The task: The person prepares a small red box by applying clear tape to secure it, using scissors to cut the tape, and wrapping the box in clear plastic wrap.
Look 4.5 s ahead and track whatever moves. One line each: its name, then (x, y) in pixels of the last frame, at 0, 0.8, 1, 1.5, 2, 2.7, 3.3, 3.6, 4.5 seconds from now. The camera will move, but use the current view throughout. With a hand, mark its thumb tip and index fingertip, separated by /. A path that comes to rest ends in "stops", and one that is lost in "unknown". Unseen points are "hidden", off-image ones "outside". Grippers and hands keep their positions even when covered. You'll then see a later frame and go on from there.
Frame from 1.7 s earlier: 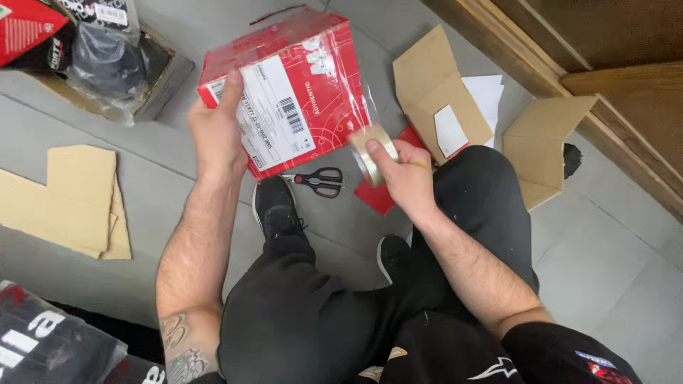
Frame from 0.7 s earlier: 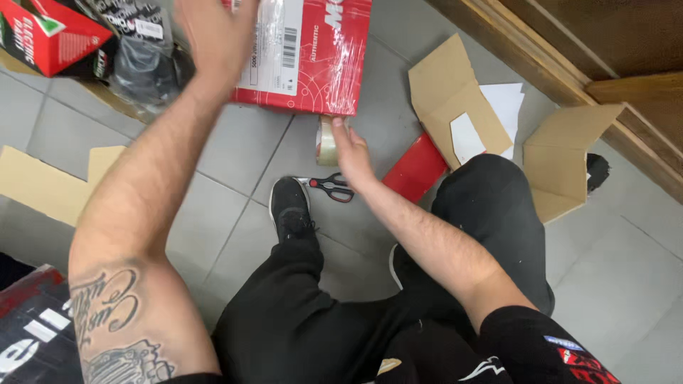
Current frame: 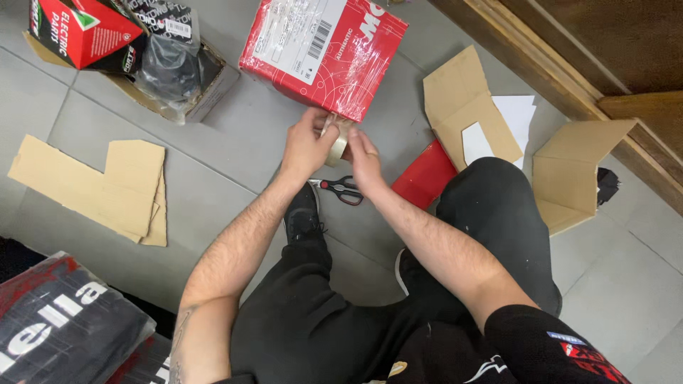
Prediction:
red and white cardboard box: (322, 51) (322, 51) (322, 51) (322, 51) (322, 51) (322, 51) (322, 51) (318, 47) (317, 122)
roll of clear packing tape: (337, 143) (322, 144) (322, 145) (317, 146) (315, 149) (292, 169) (276, 184) (266, 174) (289, 203)
black and red scissors: (338, 189) (339, 193) (367, 203) (368, 179) (349, 160) (354, 169) (309, 190) stops
left hand: (337, 126)/(331, 116) (331, 122)/(327, 119) (328, 116)/(323, 113) (325, 120)/(319, 119) (321, 124)/(315, 120) (264, 154)/(263, 155) (277, 156)/(274, 156) (264, 145)/(263, 145) (306, 195)/(303, 171)
right hand: (352, 127)/(343, 129) (355, 208)/(366, 201) (380, 216)/(392, 210) (385, 208)/(390, 203) (373, 186)/(377, 190) (379, 185)/(374, 172) (314, 138)/(324, 104) (329, 120)/(329, 86) (348, 104)/(347, 71)

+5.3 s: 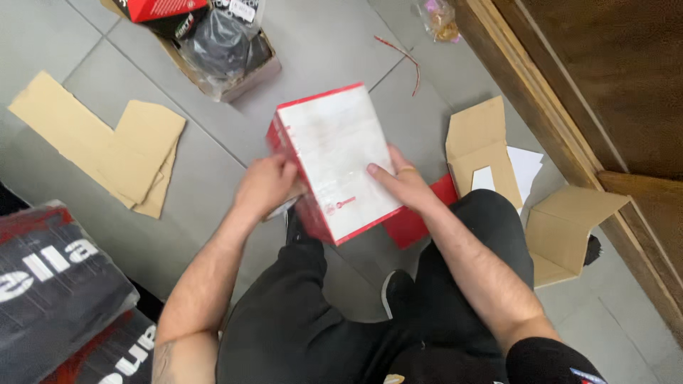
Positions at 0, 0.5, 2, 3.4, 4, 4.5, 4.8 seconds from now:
red and white cardboard box: (336, 162) (368, 95) (361, 101) stops
roll of clear packing tape: (284, 203) (299, 155) (341, 220) (382, 175) (441, 145) (425, 139) (421, 142)
left hand: (291, 163)/(285, 172) (300, 130)/(297, 132) (322, 208)/(327, 201) (301, 155)/(293, 146) (276, 137)/(258, 125) (276, 135)/(253, 123) (302, 136)/(297, 133)
right hand: (372, 160)/(379, 138) (381, 120)/(413, 97) (342, 242)/(349, 230) (372, 202)/(382, 167) (423, 150)/(431, 133) (411, 141)/(420, 128) (407, 141)/(414, 131)

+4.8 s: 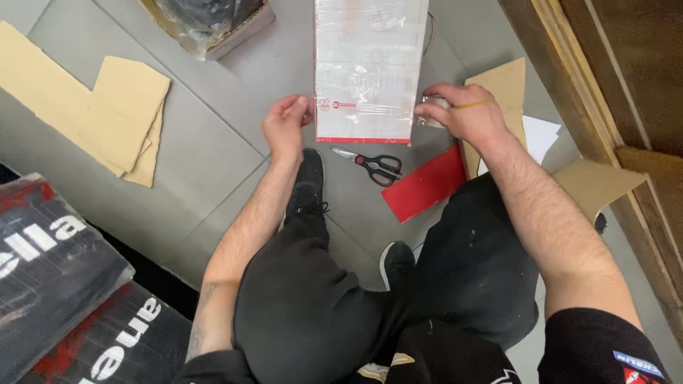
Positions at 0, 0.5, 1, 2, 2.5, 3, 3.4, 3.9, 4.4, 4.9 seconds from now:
red and white cardboard box: (369, 67) (369, 67) (373, 65) (388, 63) (376, 54) (372, 74) (370, 91) (365, 86) stops
roll of clear packing tape: (434, 111) (434, 114) (428, 120) (338, 151) (322, 129) (309, 123) (304, 119) (297, 122) (303, 129) (269, 146)
black and red scissors: (372, 165) (372, 165) (372, 165) (372, 165) (372, 165) (362, 168) (366, 207) (335, 170) (331, 168) (356, 169)
left hand: (302, 99)/(296, 96) (317, 97)/(313, 89) (337, 86)/(328, 91) (356, 24)/(339, 18) (324, 126)/(298, 114) (313, 117)/(300, 104) (307, 108)/(305, 99) (308, 114)/(302, 104) (306, 124)/(301, 117) (265, 137)/(268, 137)
right hand: (420, 109)/(427, 97) (421, 111)/(426, 99) (417, 115)/(420, 103) (346, 129)/(348, 135) (353, 145)/(360, 142) (367, 184)/(381, 174) (369, 227)/(376, 218) (335, 189)/(356, 195) (335, 182)/(357, 190) (362, 194)/(370, 181)

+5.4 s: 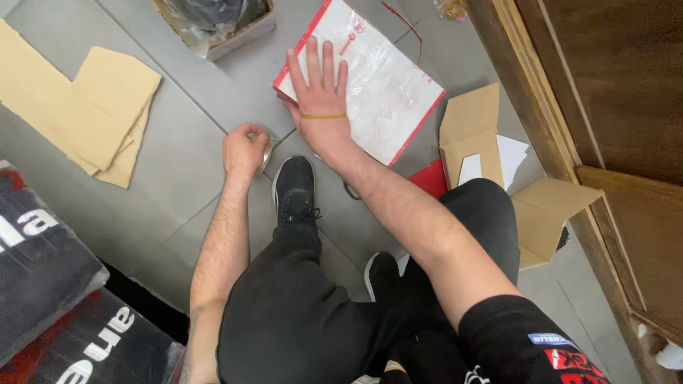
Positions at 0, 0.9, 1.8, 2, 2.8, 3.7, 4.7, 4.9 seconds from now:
red and white cardboard box: (360, 80) (358, 73) (353, 67) stops
roll of clear packing tape: (263, 155) (273, 155) (338, 194) (348, 193) (351, 200) (392, 163) (429, 93) (413, 97)
left hand: (263, 136)/(263, 135) (274, 130)/(276, 126) (319, 164)/(317, 164) (311, 157)/(311, 158) (333, 172)/(338, 166) (283, 106)/(273, 109) (259, 89)/(254, 95) (285, 89)/(282, 96)
right hand: (281, 111)/(291, 53) (350, 147)/(375, 99) (333, 221)/(342, 212) (343, 221)/(355, 212) (356, 226)/(364, 216) (392, 186)/(406, 163) (415, 91)/(436, 81) (401, 93)/(422, 86)

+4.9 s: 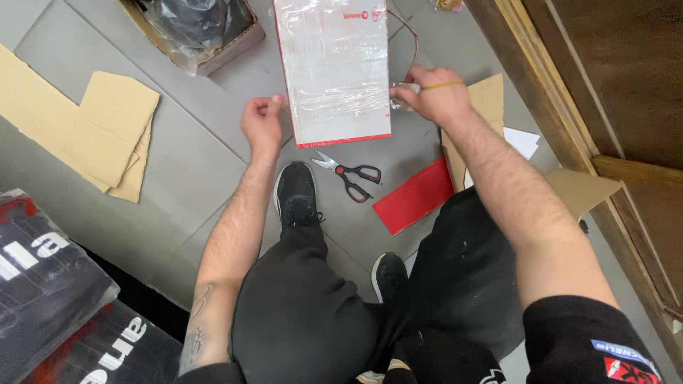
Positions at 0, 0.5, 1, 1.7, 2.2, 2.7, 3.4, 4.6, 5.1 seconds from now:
red and white cardboard box: (335, 70) (335, 70) (335, 70) (351, 72) (373, 73) (359, 73) stops
roll of clear packing tape: (404, 96) (398, 104) (398, 120) (389, 141) (320, 147) (313, 144) (307, 142) (302, 148) (289, 142)
black and red scissors: (350, 177) (350, 177) (350, 177) (350, 177) (350, 177) (350, 177) (338, 177) (339, 165) (351, 169)
left hand: (275, 97)/(272, 105) (277, 87)/(282, 108) (269, 52)/(275, 47) (322, 114)/(293, 89) (326, 85)/(303, 90) (312, 125)/(299, 119) (303, 125)/(299, 113) (306, 136)/(297, 124) (292, 140)/(285, 127)
right hand: (391, 93)/(413, 84) (388, 97)/(405, 90) (388, 112)/(399, 111) (382, 125)/(390, 136) (326, 132)/(334, 150) (339, 167)/(348, 164) (352, 192)/(360, 176) (358, 174)/(370, 172) (367, 182)/(376, 169)

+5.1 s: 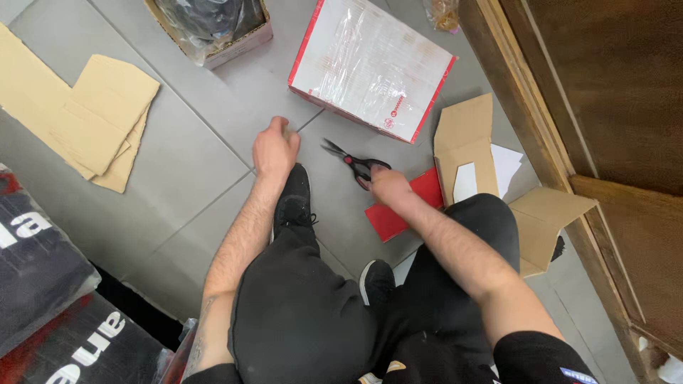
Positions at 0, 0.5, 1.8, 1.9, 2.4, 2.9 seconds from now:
red and white cardboard box: (371, 70) (371, 70) (371, 70) (371, 70) (394, 105) (363, 134)
roll of clear packing tape: (290, 139) (341, 181) (434, 176) (434, 176) hidden hidden
black and red scissors: (356, 164) (396, 177) (396, 177) (396, 177) (396, 177) hidden
left hand: (294, 137)/(287, 125) (344, 187)/(337, 179) (280, 113)/(285, 122) (272, 86)/(271, 92) (254, 82)/(293, 59) (272, 102)/(291, 93)
right hand: (362, 185)/(372, 173) (353, 164)/(358, 174) (402, 154)/(408, 152) (424, 128)/(419, 132) (530, 132)/(498, 108) (528, 134)/(484, 113)

